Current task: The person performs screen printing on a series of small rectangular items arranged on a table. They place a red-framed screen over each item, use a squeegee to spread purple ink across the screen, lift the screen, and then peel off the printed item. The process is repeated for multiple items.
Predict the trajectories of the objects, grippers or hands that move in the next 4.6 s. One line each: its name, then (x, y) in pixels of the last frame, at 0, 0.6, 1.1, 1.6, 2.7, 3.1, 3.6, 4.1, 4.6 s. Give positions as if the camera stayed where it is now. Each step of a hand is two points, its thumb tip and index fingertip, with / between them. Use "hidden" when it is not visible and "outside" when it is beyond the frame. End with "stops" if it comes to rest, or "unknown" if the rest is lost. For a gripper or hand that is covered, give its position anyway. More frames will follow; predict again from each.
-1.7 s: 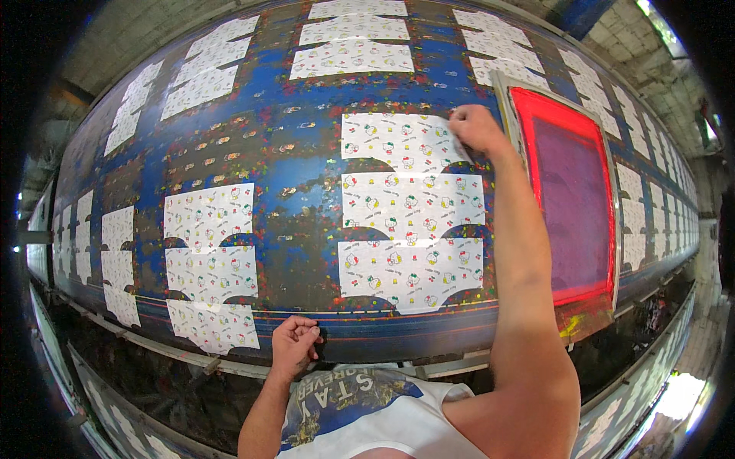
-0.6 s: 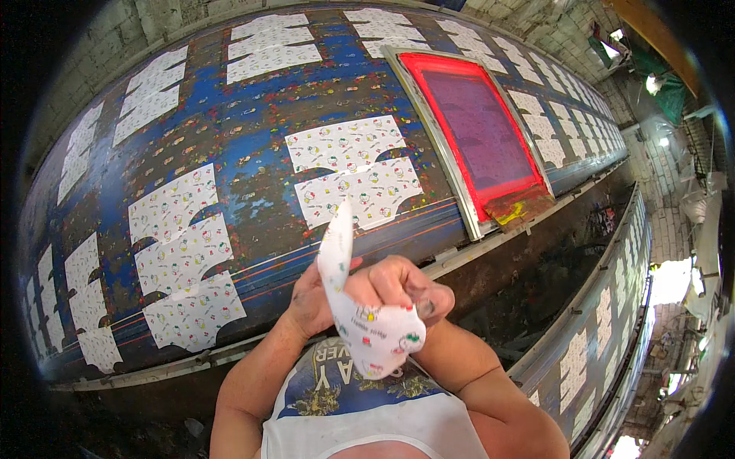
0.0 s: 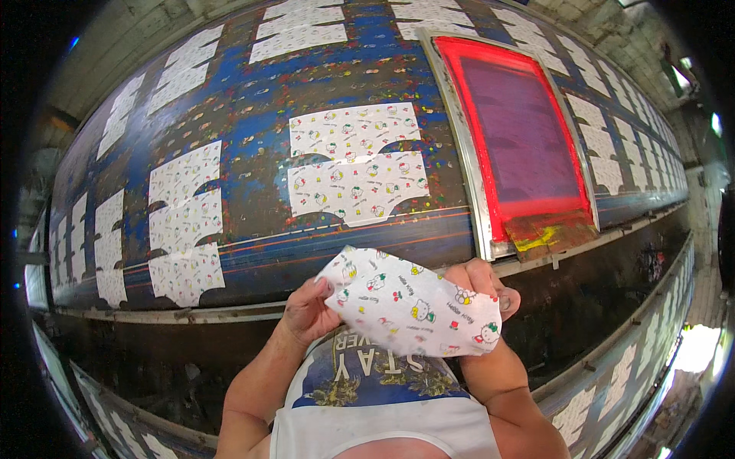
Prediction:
white patterned fabric piece: (408, 308) (368, 256) (375, 252) stops
red-framed printing screen: (517, 135) (517, 135) (517, 135) (517, 135) (511, 142) (495, 140) (482, 134) (489, 142) (510, 135)
paint-stained wooden squeegee: (549, 234) (549, 234) (549, 234) (549, 234) (549, 234) (549, 234) (552, 233) (540, 237) (567, 224)
left hand: (320, 275)/(351, 266) (303, 282)/(300, 261) (259, 268)/(254, 253) (358, 258)/(356, 238) (470, 194)/(465, 174) (442, 160)/(421, 144) (430, 151)/(412, 142) (438, 160)/(424, 142) (444, 148)/(436, 135)
right hand: (505, 305)/(489, 307) (451, 225)/(447, 229) (462, 226)/(461, 218) (512, 271)/(517, 269) (590, 287)/(592, 284) (594, 250)/(598, 241) (589, 217)/(590, 207) (583, 215)/(579, 210) (605, 205)/(600, 200)

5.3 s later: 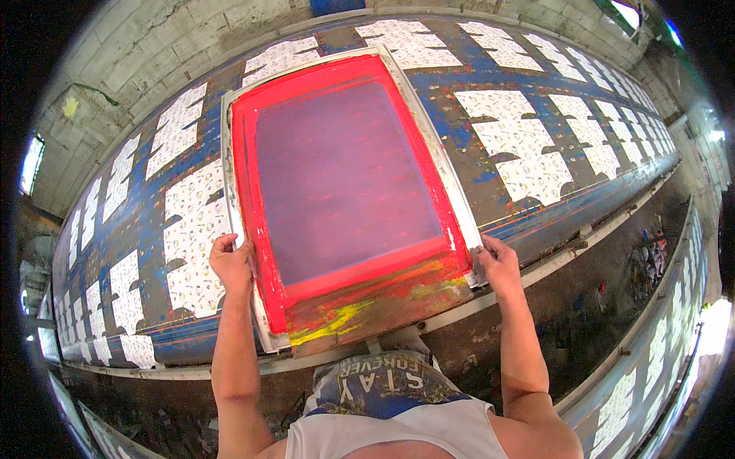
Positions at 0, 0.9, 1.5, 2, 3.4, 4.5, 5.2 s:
red-framed printing screen: (342, 186) (376, 185) (370, 187) (366, 186) (354, 177) (363, 194) (376, 189)
paint-stained wooden squeegee: (379, 304) (399, 296) (408, 273) (420, 279) (343, 97) (377, 184) (415, 290)
left hand: (248, 240)/(236, 236) (280, 236)/(270, 235) (288, 232)/(278, 223) (290, 231)/(281, 220) (269, 243)/(271, 229) (272, 235)/(273, 223) (283, 227)/(271, 216)
right hand: (477, 250)/(477, 240) (442, 316)/(431, 289) (428, 283)/(403, 267) (429, 295)/(403, 277) (356, 96)/(345, 94) (393, 183)/(371, 177) (437, 310)/(408, 291)

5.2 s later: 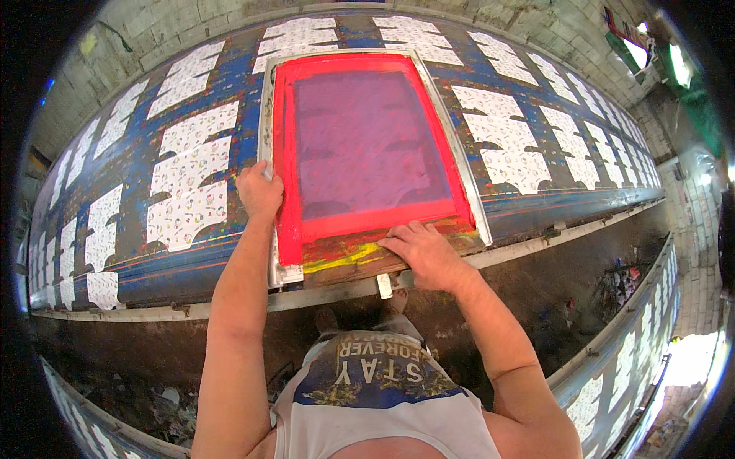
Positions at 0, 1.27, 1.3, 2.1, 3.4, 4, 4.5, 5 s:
red-framed printing screen: (367, 151) (375, 145) (375, 142) (489, 134) (502, 146) (508, 146) (511, 149) (503, 147)
paint-stained wooden squeegee: (390, 252) (393, 261) (393, 259) (510, 226) (535, 212) (539, 203) (537, 212) (507, 129)
left hand: (273, 175)/(263, 162) (260, 189)/(253, 179) (261, 189)/(254, 180) (394, 153)/(389, 146) (443, 161)/(438, 151) (452, 151)/(438, 136) (451, 153)/(444, 141) (447, 158)/(444, 142)
right hand: (411, 267)/(385, 242) (478, 207)/(475, 190) (482, 207)/(478, 187) (550, 187)/(549, 179) (557, 228)/(549, 216) (558, 202)/(545, 200) (552, 223)/(541, 205) (518, 134)/(505, 123)

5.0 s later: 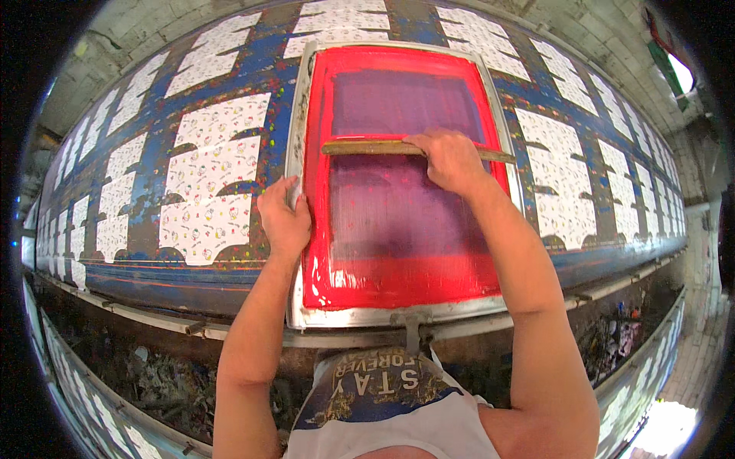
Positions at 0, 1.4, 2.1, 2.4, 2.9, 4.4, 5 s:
red-framed printing screen: (404, 178) (400, 173) (410, 180) (413, 178) (406, 167) (488, 163) (566, 186)
paint-stained wooden squeegee: (413, 149) (414, 75) (427, 245) (425, 295) (393, 287) (483, 286) (565, 282)
left hand: (299, 198)/(292, 178) (295, 203)/(291, 180) (300, 189)/(285, 170) (306, 189)/(290, 168) (291, 193)/(277, 173) (333, 176)/(326, 162) (483, 197)/(479, 184)
right hand: (433, 158)/(411, 139) (423, 79)/(406, 76) (451, 252)/(422, 236) (447, 301)/(424, 284) (472, 311)/(469, 286) (563, 240)/(565, 224) (605, 243)/(606, 234)

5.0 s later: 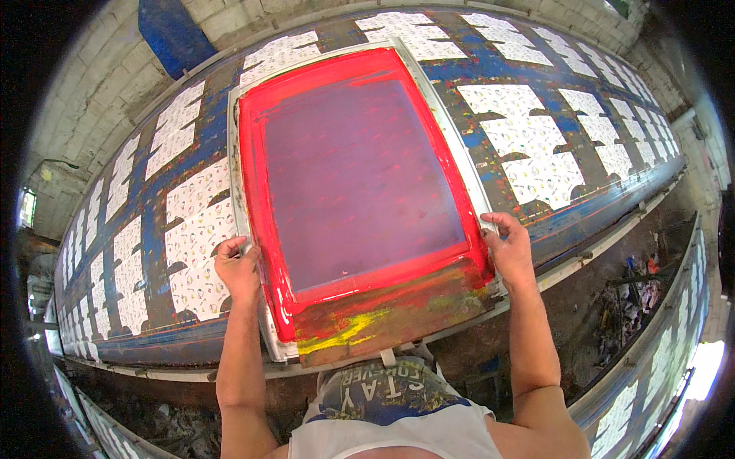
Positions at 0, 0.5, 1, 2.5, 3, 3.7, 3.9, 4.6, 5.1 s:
red-framed printing screen: (356, 189) (375, 183) (373, 188) (363, 192) (358, 187) (352, 189) (353, 189) (358, 193) (367, 184)
paint-stained wooden squeegee: (390, 314) (407, 307) (407, 308) (366, 167) (347, 113) (345, 98) (353, 114) (406, 282) (409, 303)
left hand: (257, 248)/(244, 240) (267, 244)/(257, 239) (276, 244)/(262, 230) (275, 247)/(270, 234) (271, 254)/(269, 239) (273, 253)/(270, 238) (274, 251)/(271, 236) (285, 237)/(271, 227) (280, 237)/(268, 227)
right hand: (482, 234)/(483, 219) (499, 234)/(495, 220) (439, 332)/(418, 317) (375, 170)/(359, 162) (353, 115)/(341, 110) (359, 95)/(349, 96) (364, 115)/(354, 114) (432, 291)/(405, 274) (443, 324)/(410, 308)

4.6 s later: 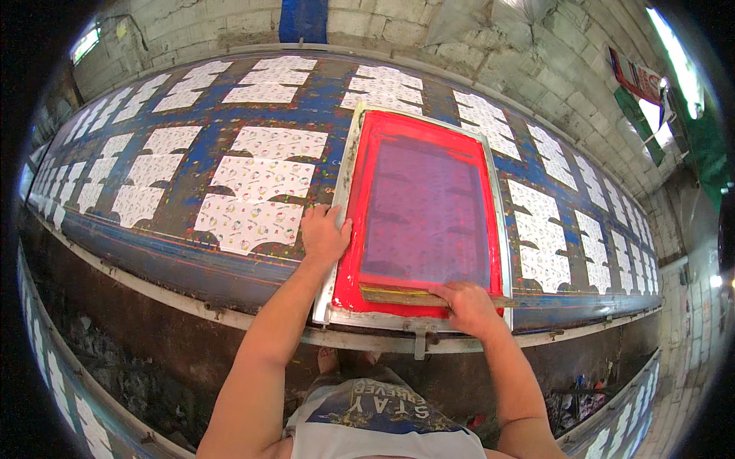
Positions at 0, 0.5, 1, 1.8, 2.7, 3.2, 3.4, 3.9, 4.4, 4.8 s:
red-framed printing screen: (423, 218) (423, 217) (426, 221) (445, 216) (543, 242) (547, 244) (517, 245) (537, 241) (543, 245) (542, 239)
paint-stained wooden squeegee: (434, 297) (430, 314) (417, 317) (430, 318) (538, 319) (542, 319) (509, 329) (558, 307) (558, 313) (555, 281)
left hand: (346, 222)/(337, 208) (337, 221)/(331, 207) (328, 220)/(320, 208) (319, 223)/(315, 211) (470, 246)/(469, 240) (477, 249)/(477, 245) (473, 252)/(472, 248) (487, 255)/(484, 248) (495, 253)/(495, 247) (491, 249)/(488, 240)
right hand: (452, 310)/(436, 291) (447, 342)/(432, 317) (493, 299)/(500, 281) (511, 292)/(512, 278) (577, 294)/(575, 288) (578, 296)/(578, 288) (574, 308)/(580, 291) (568, 316)/(565, 304) (568, 320)/(560, 308) (560, 289)/(555, 276)

